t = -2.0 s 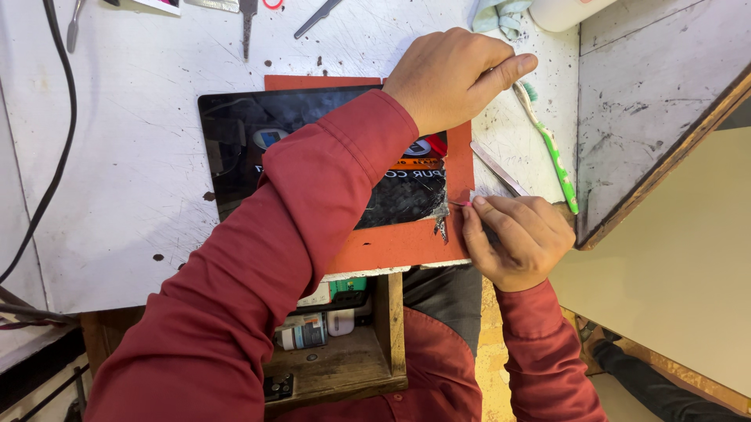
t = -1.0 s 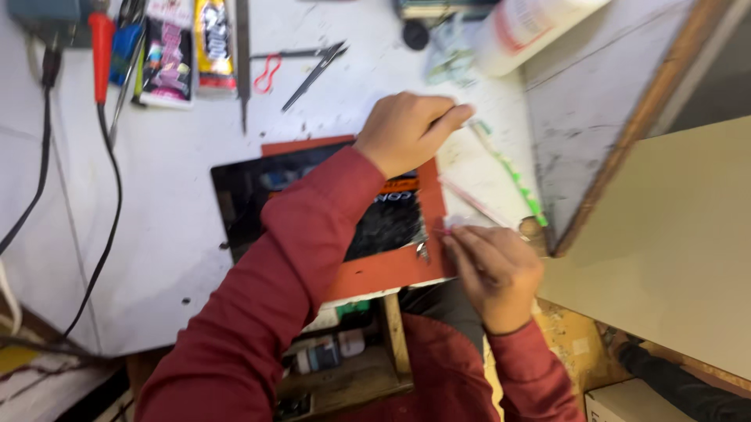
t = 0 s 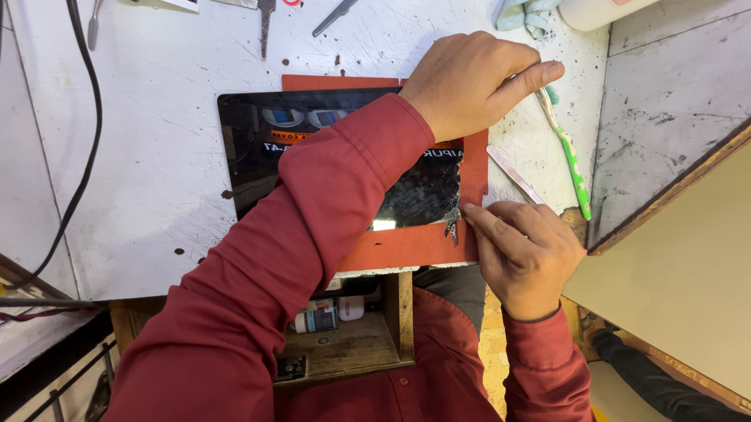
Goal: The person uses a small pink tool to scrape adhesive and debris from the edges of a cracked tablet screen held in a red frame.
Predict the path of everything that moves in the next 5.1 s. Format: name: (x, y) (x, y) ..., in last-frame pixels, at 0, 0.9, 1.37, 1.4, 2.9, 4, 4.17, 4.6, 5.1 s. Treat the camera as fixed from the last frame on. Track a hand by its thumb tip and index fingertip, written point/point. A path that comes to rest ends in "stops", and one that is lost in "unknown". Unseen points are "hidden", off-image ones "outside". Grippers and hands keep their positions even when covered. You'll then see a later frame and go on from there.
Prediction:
small pink utility knife: (472, 212) (471, 216) (471, 217) (470, 217) (496, 230) (499, 256) (491, 264) (507, 276) (540, 315)
left hand: (555, 71)/(505, 92) (556, 74)/(505, 94) (555, 73)/(506, 95) (554, 73)/(506, 95) (556, 75)/(510, 96) (557, 74)/(507, 95) (555, 72)/(504, 96) (558, 74)/(511, 96) (562, 52)/(546, 51)
right hand: (477, 219)/(471, 204) (478, 221)/(471, 208) (475, 224)/(468, 211) (475, 223)/(469, 210) (480, 234)/(453, 210) (496, 265)/(485, 242) (492, 267)/(490, 242) (474, 275)/(464, 243) (496, 285)/(505, 283)

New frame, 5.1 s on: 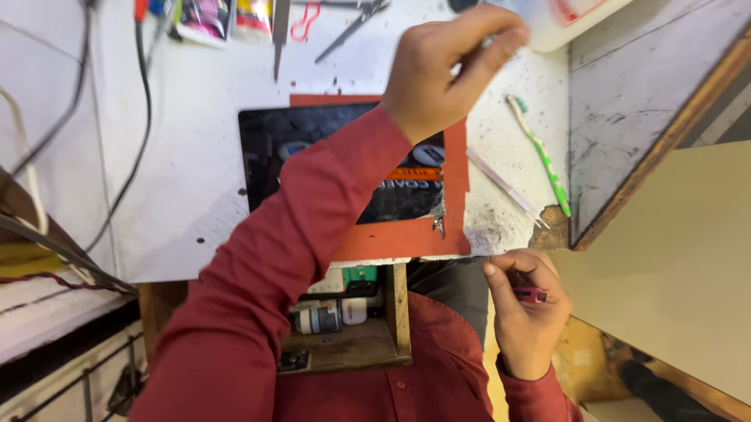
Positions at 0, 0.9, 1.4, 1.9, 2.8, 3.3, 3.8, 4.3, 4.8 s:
small pink utility knife: (528, 293) (476, 300) (483, 307) (495, 296) (448, 211) (443, 207) stops
left hand: (525, 32)/(513, 33) (447, 403)/(437, 397) outside (393, 237)/(393, 226) (496, 10)/(479, 27) (538, 29)/(523, 31) (541, 39)/(510, 52) stops
right hand: (486, 266)/(494, 264) (457, 305)/(464, 292) (462, 308)/(465, 297) (492, 305)/(491, 272) (454, 222)/(458, 208) (449, 217)/(453, 201) (456, 216)/(458, 200) (453, 211)/(456, 197) (451, 214)/(454, 204)

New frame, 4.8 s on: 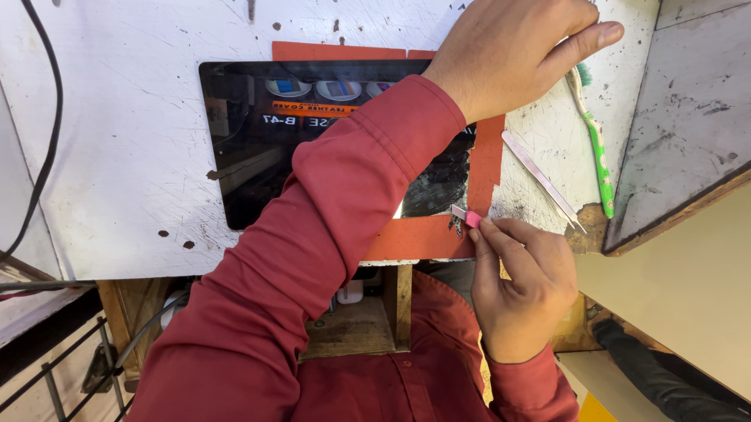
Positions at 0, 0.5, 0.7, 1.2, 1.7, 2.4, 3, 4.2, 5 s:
left hand: (617, 36)/(571, 44) (621, 36)/(568, 48) (621, 36)/(570, 48) (621, 36)/(568, 48) (618, 35)/(568, 52) (619, 36)/(571, 53) (618, 37)/(570, 53) (614, 41)/(558, 56) (611, 41)/(554, 57)

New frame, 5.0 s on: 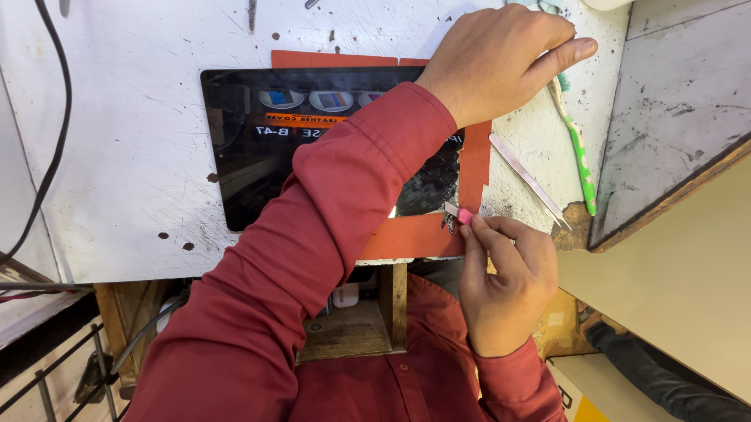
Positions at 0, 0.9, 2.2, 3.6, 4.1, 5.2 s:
small pink utility knife: (465, 217) (470, 231) (466, 216) (464, 215) (468, 213) (462, 217)
right hand: (469, 226)/(476, 220) (483, 237)/(484, 230) (470, 229)/(475, 217) (464, 226)/(472, 222) (473, 222)/(480, 216) (475, 221)/(479, 214)

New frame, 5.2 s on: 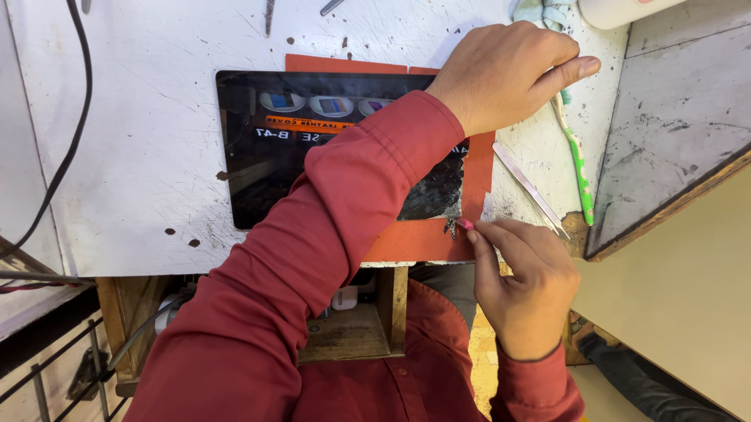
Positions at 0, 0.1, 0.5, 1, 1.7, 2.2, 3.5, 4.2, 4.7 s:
small pink utility knife: (466, 225) (472, 229) (477, 234) (484, 235) (470, 221) (467, 221) (470, 220) (474, 216) (466, 222)
right hand: (478, 229)/(482, 222) (482, 236)/(486, 232) (483, 244)/(487, 238) (490, 245)/(496, 240) (473, 230)/(478, 223) (467, 233)/(474, 228) (471, 233)/(477, 226) (477, 227)/(484, 224) (468, 231)/(476, 225)

